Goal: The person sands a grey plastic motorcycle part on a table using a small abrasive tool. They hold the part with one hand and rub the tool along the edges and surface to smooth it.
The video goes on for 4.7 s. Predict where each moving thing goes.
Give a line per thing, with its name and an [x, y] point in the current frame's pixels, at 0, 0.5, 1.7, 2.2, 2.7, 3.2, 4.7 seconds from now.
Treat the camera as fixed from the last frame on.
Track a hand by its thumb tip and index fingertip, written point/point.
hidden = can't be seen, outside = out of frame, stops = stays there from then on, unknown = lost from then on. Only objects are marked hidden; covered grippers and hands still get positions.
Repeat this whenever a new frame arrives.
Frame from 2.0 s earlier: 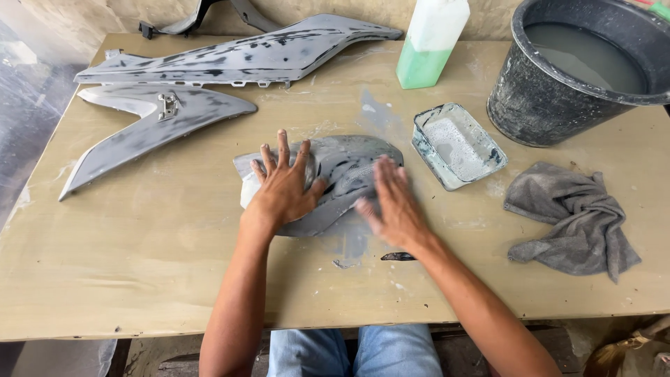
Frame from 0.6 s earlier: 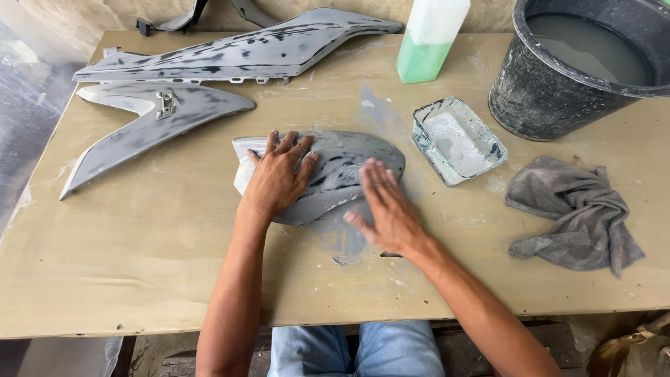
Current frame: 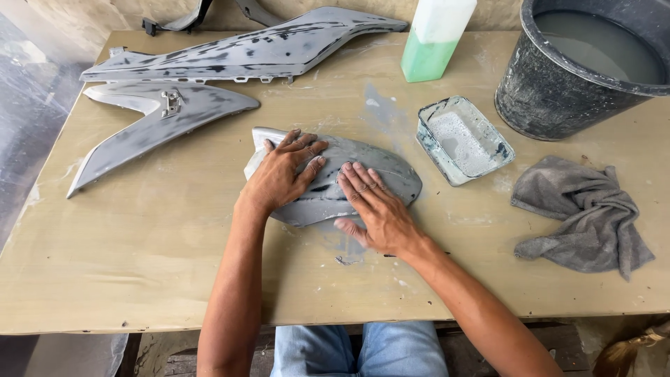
curved grey plastic fairing piece: [335, 178] [333, 179] [336, 178] [339, 179] [336, 177] [335, 174] [328, 162]
left hand: [322, 159]/[326, 143] [319, 157]/[324, 140] [319, 157]/[321, 139] [311, 169]/[318, 140] [330, 189]/[322, 144] [343, 219]/[317, 154] [331, 203]/[325, 145]
right hand: [337, 223]/[340, 176] [342, 217]/[345, 171] [362, 216]/[355, 177] [336, 211]/[330, 167] [375, 216]/[370, 179] [385, 216]/[376, 192] [395, 152]/[376, 147]

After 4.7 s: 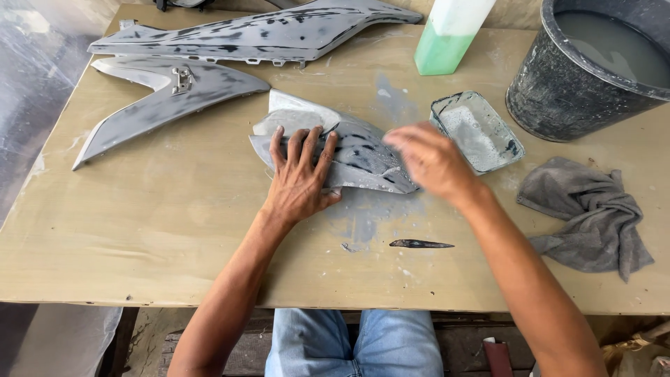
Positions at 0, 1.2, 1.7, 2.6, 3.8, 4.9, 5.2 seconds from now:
curved grey plastic fairing piece: [337, 150] [342, 134] [343, 129] [353, 121] stops
small folded red sandpaper: hidden [387, 177] [388, 176] [381, 160] [392, 173] [375, 145] [392, 172]
left hand: [337, 191]/[335, 132] [337, 143]/[310, 77] [341, 103]/[269, 66] [348, 94]/[294, 48] [344, 90]/[291, 48] stops
right hand: [404, 143]/[386, 138] [389, 186]/[391, 174] [387, 186]/[393, 175] [379, 170]/[386, 163] [386, 180]/[397, 180] [368, 152]/[378, 150] [382, 176]/[394, 175]

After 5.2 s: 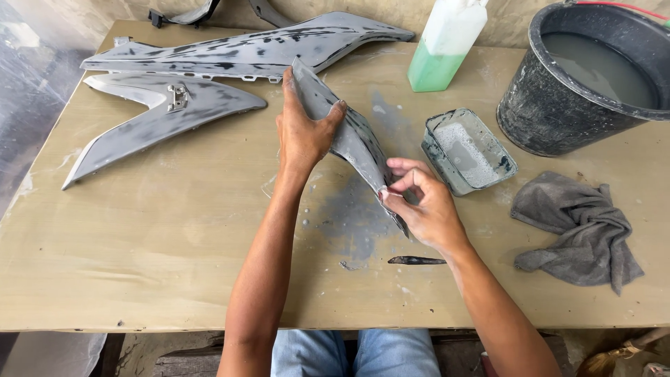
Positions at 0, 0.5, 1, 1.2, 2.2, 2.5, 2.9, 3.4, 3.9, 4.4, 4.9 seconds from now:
small folded red sandpaper: [387, 192] [386, 189] [383, 189] [377, 178] [384, 187] [374, 171] [377, 175] stops
right hand: [378, 195]/[390, 194] [381, 198]/[391, 197] [379, 196]/[389, 193] [374, 187]/[383, 184] [378, 192]/[390, 192] [369, 179]/[379, 177] [371, 182]/[383, 183] stops

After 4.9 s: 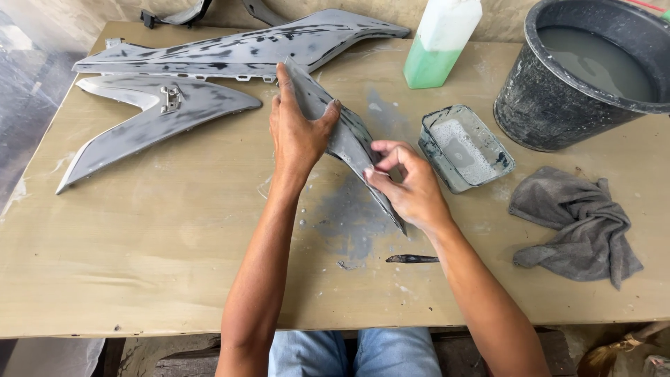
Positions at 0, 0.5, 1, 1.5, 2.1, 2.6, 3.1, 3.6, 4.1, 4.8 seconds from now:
small folded red sandpaper: [373, 173] [371, 172] [371, 176] [369, 169] [372, 172] [365, 163] [370, 174] [389, 197] [384, 190] [392, 181]
right hand: [365, 178]/[381, 180] [364, 180]/[376, 179] [366, 181]/[377, 182] [362, 175]/[376, 175] [364, 177]/[381, 179] [359, 169]/[374, 168] [364, 179]/[379, 180] [383, 205]/[399, 206] [377, 197]/[393, 199] [393, 178]/[386, 168]

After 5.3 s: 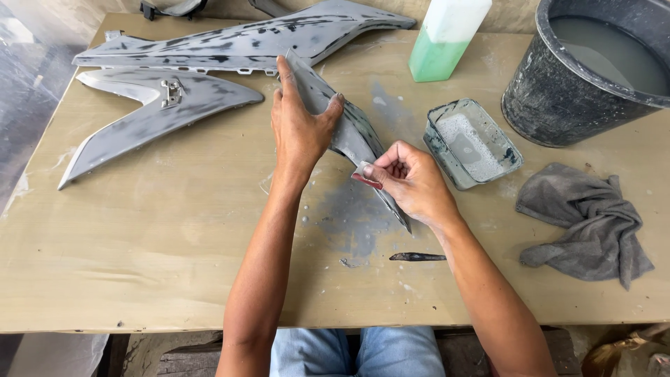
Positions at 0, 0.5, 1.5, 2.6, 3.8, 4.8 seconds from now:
small folded red sandpaper: [366, 176] [374, 179] [372, 177] [372, 179] [389, 206] [388, 190]
right hand: [367, 173]/[378, 176] [373, 174]/[384, 180] [374, 173]/[387, 180] [374, 182]/[385, 187] [387, 206]/[396, 208] [392, 198]/[390, 191]

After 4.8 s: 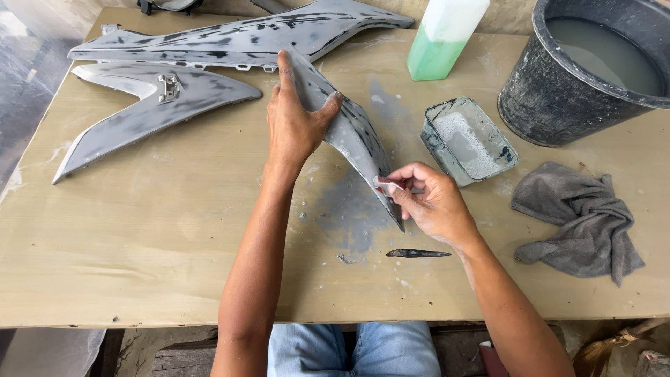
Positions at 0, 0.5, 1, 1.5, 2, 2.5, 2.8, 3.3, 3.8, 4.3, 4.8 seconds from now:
small folded red sandpaper: [386, 185] [400, 181] [412, 175] [387, 191] [387, 190] [380, 186] [372, 172] [367, 169] [373, 170] [371, 177] [376, 183]
right hand: [390, 193]/[388, 185] [401, 189]/[399, 164] [417, 178]/[405, 160] [384, 194]/[385, 187] [384, 199]/[386, 189] [378, 193]/[384, 186] [369, 178]/[374, 173] [364, 175]/[371, 172] [370, 176]/[376, 173] [367, 184]/[374, 178] [372, 192]/[379, 185]

